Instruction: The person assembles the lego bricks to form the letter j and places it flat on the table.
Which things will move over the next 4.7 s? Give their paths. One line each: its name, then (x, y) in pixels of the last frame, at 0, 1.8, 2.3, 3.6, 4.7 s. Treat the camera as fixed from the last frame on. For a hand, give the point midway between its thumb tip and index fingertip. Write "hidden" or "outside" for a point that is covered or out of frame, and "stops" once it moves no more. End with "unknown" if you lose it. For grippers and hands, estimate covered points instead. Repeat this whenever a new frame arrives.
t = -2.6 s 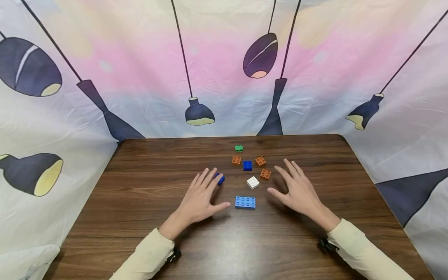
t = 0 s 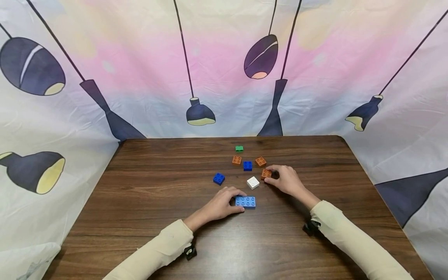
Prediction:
orange square lego brick: (267, 174) (257, 194) (256, 199) stops
right hand: (260, 174) (250, 195) (249, 199) (248, 200) (245, 203)

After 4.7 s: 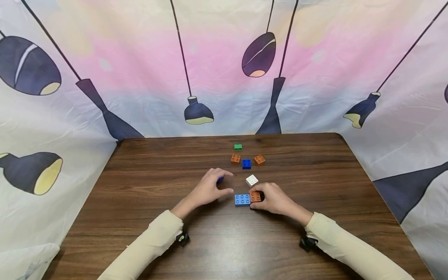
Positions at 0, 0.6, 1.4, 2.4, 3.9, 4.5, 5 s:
dark blue square lego brick: (220, 179) (220, 179) (219, 177) (227, 184) (234, 197) stops
left hand: (227, 184) (217, 176) (215, 178) (226, 186) (232, 200) stops

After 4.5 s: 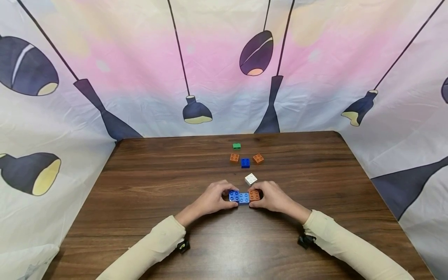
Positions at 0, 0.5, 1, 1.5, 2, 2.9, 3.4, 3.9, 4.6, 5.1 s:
left hand: (233, 199) (232, 199) (234, 199) (241, 200) (246, 199) stops
right hand: (243, 201) (243, 200) (243, 200) (247, 191) (252, 176) (245, 179) (244, 180) (245, 180) (248, 177) (249, 180)

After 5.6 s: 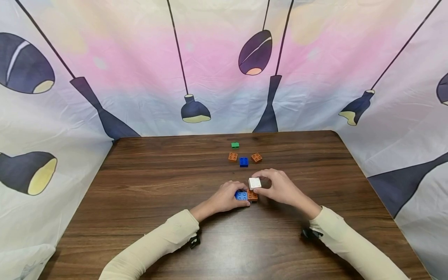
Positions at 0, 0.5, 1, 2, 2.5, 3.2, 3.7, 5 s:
white square lego brick: (255, 183) (254, 187) (253, 190) stops
right hand: (248, 185) (246, 189) (246, 193) (245, 194) (245, 195) (245, 195) (245, 196) (253, 163)

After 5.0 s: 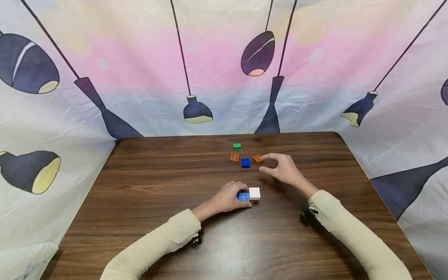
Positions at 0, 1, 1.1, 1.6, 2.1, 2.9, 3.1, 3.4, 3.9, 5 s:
orange square lego brick: (258, 158) (259, 159) (258, 159) (258, 158) (259, 158) (261, 159) (261, 161) (260, 163) (259, 169) (256, 182)
right hand: (255, 164) (252, 159) (252, 159) (251, 159) (252, 159) (253, 160) (253, 161) (252, 164) (251, 170) (249, 185)

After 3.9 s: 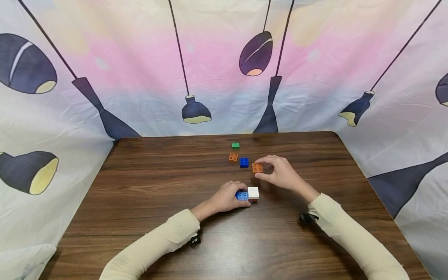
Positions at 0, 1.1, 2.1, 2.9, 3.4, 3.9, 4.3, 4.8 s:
orange square lego brick: (258, 168) (255, 182) (254, 189) stops
right hand: (249, 169) (247, 184) (246, 191) (246, 192) (246, 192) (246, 193) (248, 186) (248, 172)

